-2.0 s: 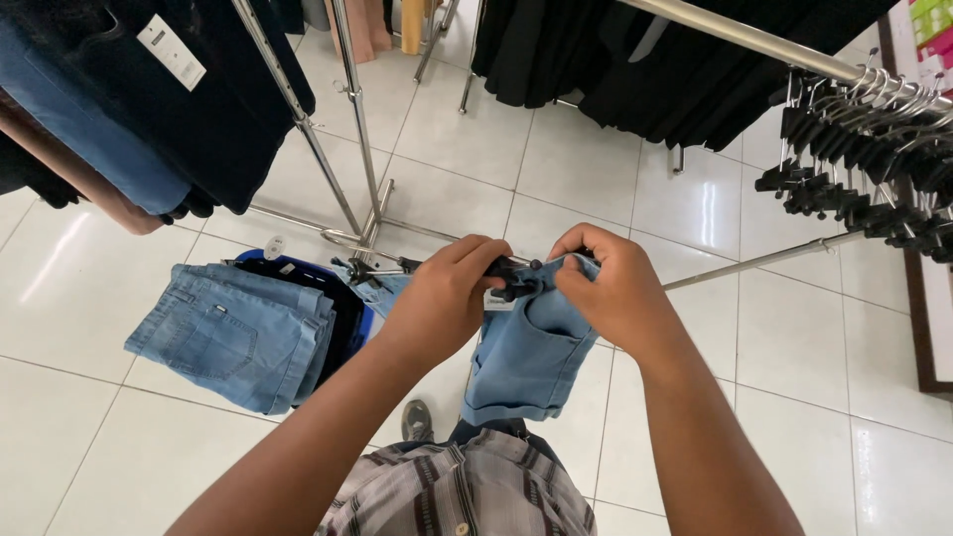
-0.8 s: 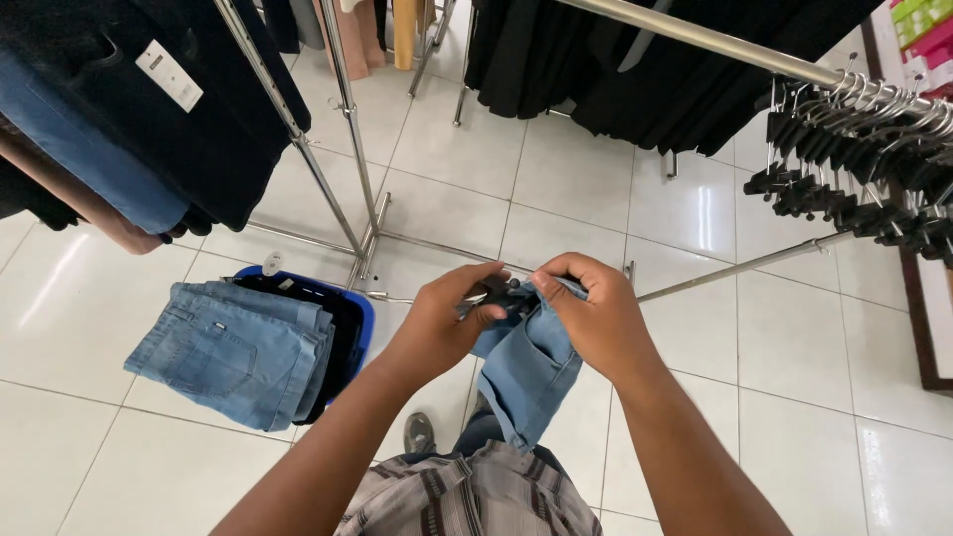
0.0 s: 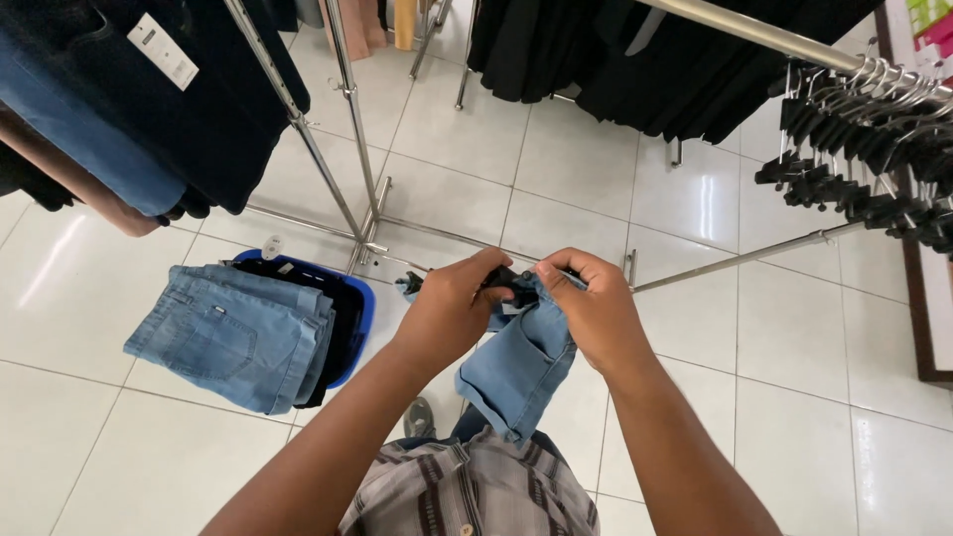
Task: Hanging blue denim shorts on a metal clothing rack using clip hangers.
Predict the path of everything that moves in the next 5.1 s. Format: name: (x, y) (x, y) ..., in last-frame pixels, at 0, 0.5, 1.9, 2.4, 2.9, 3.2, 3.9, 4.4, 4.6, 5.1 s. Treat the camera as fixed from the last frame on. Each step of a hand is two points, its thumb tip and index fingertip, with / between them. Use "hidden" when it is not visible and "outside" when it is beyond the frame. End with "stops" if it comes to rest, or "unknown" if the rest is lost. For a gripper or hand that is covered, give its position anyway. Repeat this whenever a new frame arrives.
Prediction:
blue denim shorts: (518, 354) (523, 331) (489, 289) (557, 330) (515, 344) (539, 340) (513, 261) (530, 149) (525, 123) (454, 89)
metal and black clip hanger: (491, 283) (462, 276) (510, 222) (485, 270) (475, 277) (486, 283) (496, 202) (513, 105) (511, 70) (439, 13)
left hand: (509, 291)/(507, 260) (430, 322)/(399, 269) (346, 239)/(343, 248) (465, 262)/(475, 223) (469, 268)/(459, 254) (474, 280)/(460, 268) (499, 202)/(490, 169) (494, 128)/(479, 106) (494, 96)/(476, 76) (438, 35)/(427, 22)
right hand: (544, 262)/(532, 277) (567, 245)/(558, 255) (689, 231)/(695, 231) (577, 257)/(581, 266) (664, 290)/(661, 308) (687, 296)/(685, 300) (667, 222)/(661, 217) (666, 66)/(656, 62) outside outside/(650, 34)

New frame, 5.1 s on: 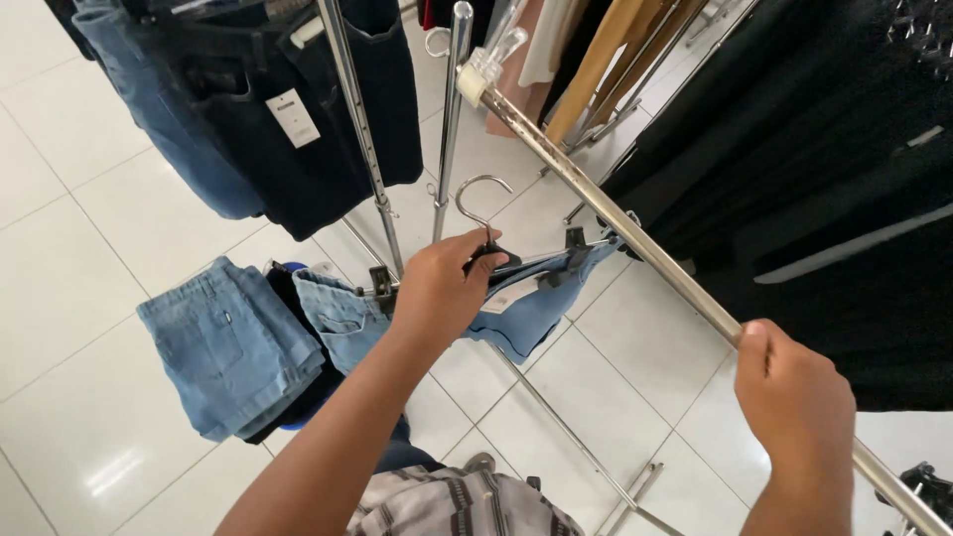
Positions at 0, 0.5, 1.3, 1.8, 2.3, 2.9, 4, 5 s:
blue denim shorts: (484, 313) (492, 211) (484, 194) (462, 191) (408, 219) (394, 212) (395, 218) (448, 170)
metal and black clip hanger: (491, 259) (487, 164) (480, 146) (473, 124) (470, 151) (455, 159) (470, 168) (487, 148)
left hand: (496, 258)/(497, 235) (501, 175)/(499, 169) (491, 163)/(480, 136) (393, 219)/(386, 213) (373, 238)/(364, 240) (360, 232)/(361, 235) (336, 242)/(337, 233) (421, 182)/(420, 160)
right hand: (762, 333)/(740, 370) (764, 340)/(743, 371) (758, 342)/(743, 386) (505, 240)/(496, 227) (413, 210)/(398, 178) (389, 195)/(382, 177) (403, 206)/(394, 182) (721, 264)/(728, 222)

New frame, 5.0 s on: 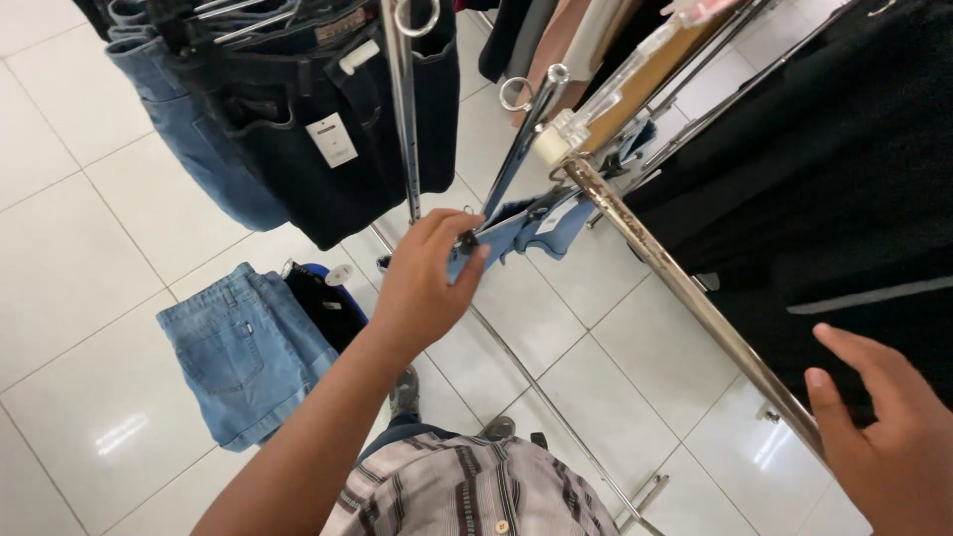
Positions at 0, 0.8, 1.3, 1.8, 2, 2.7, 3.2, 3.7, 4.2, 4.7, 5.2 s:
blue denim shorts: (514, 235) (542, 235) (520, 235) (493, 249) (492, 253) (478, 312) (437, 341) (442, 327) (438, 327) (429, 328) (426, 331)
metal and black clip hanger: (551, 201) (548, 198) (551, 225) stops
left hand: (486, 250)/(484, 222) (546, 196)/(542, 202) (457, 251)/(417, 218) (421, 266)/(420, 274) (419, 279)/(414, 302) (424, 334)/(418, 346) (399, 351)/(389, 343) (333, 340)/(353, 350) (349, 362)/(334, 382) (344, 343)/(354, 378) (336, 334)/(343, 364)
right hand: (816, 371)/(827, 323) (814, 391)/(779, 374) (810, 399)/(788, 381) (884, 508)/(862, 478) (809, 524)/(776, 505) (477, 378)/(477, 381) (467, 361)/(455, 363) (463, 390)/(491, 369) (466, 393)/(495, 379) (452, 377)/(474, 392) (467, 379)/(488, 384)

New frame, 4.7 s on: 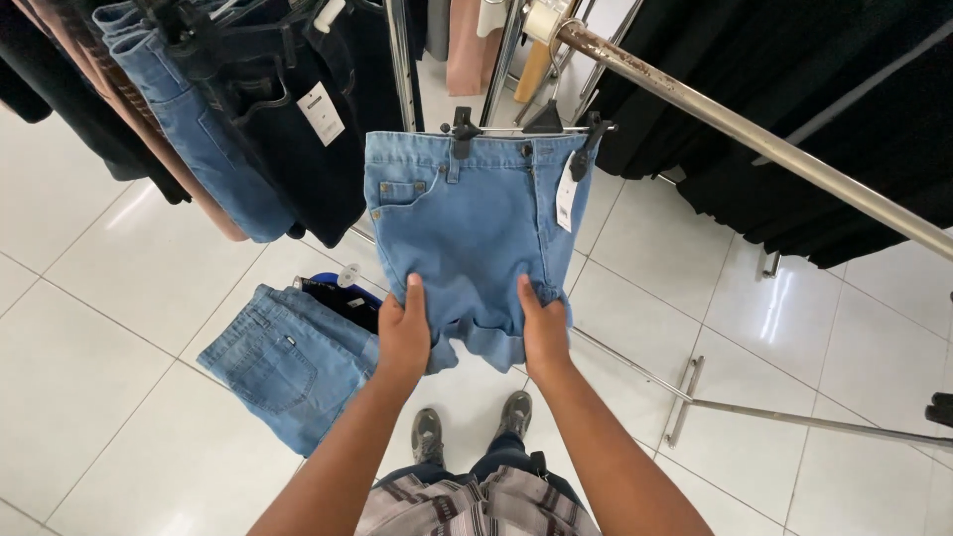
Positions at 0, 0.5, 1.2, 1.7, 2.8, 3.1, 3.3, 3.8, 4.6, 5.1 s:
blue denim shorts: (476, 238) (473, 245) (483, 249) (481, 254) (480, 249) (474, 239) (485, 253) (515, 261) (526, 281) (535, 277)
left hand: (411, 271)/(429, 301) (399, 269)/(413, 298) (400, 298)/(401, 295) (405, 312)/(402, 331) (404, 308)/(411, 328) (370, 309)/(382, 318) (396, 312)/(408, 334) (443, 351)/(451, 363) (464, 390)/(471, 405) (442, 383)/(448, 404)
right hand: (517, 264)/(533, 288) (528, 264)/(541, 278) (550, 279)/(546, 281) (546, 308)/(563, 332) (550, 301)/(554, 303) (562, 306)/(560, 314) (564, 298)/(562, 294) (594, 311)/(585, 325) (618, 337)/(613, 345) (634, 336)/(637, 342)

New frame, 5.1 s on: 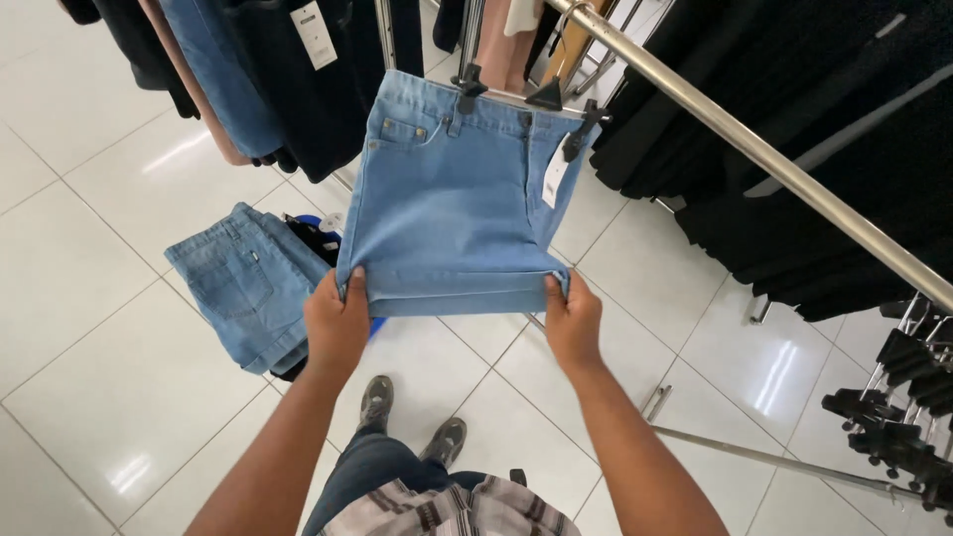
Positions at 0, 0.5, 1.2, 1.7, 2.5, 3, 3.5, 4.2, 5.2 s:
blue denim shorts: (462, 194) (472, 211) (473, 201) (464, 171) (524, 94) (524, 94) (505, 76) (554, 96) (527, 156)
left hand: (354, 274)/(357, 297) (375, 296)/(388, 312) (381, 280)/(391, 299) (405, 270)/(409, 267) (525, 233)/(528, 230) (506, 210)/(484, 207) (461, 155)/(451, 164) (527, 214)/(518, 248) (471, 231)/(440, 254)
right hand: (552, 277)/(555, 287) (554, 292)/(545, 301) (554, 290)/(543, 294) (578, 468)/(572, 471) (565, 458)/(553, 457) outside (553, 427)/(542, 427) (571, 480)/(562, 482) (594, 302)/(587, 310)

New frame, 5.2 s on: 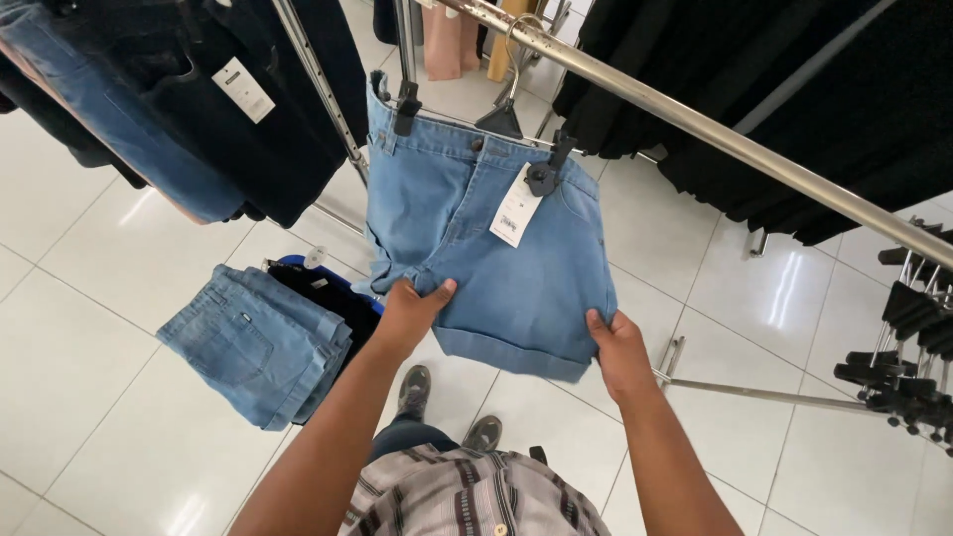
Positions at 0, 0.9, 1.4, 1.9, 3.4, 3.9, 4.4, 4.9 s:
blue denim shorts: (491, 246) (518, 225) (535, 260) (542, 322) (371, 310) (380, 300) (389, 310) (403, 293)
left hand: (455, 270)/(429, 299) (459, 252)/(456, 285) (486, 285)/(476, 314) (480, 298)/(478, 319) (444, 323)/(441, 349) (419, 309)/(413, 303) (422, 313)/(422, 337) (418, 296)/(419, 319)
right hand: (593, 310)/(588, 318) (617, 288)/(611, 287) (604, 304)/(598, 308) (631, 310)/(616, 304) (524, 346)/(512, 360) (533, 352)/(534, 372) (561, 362)/(548, 375) (583, 356)/(568, 370)

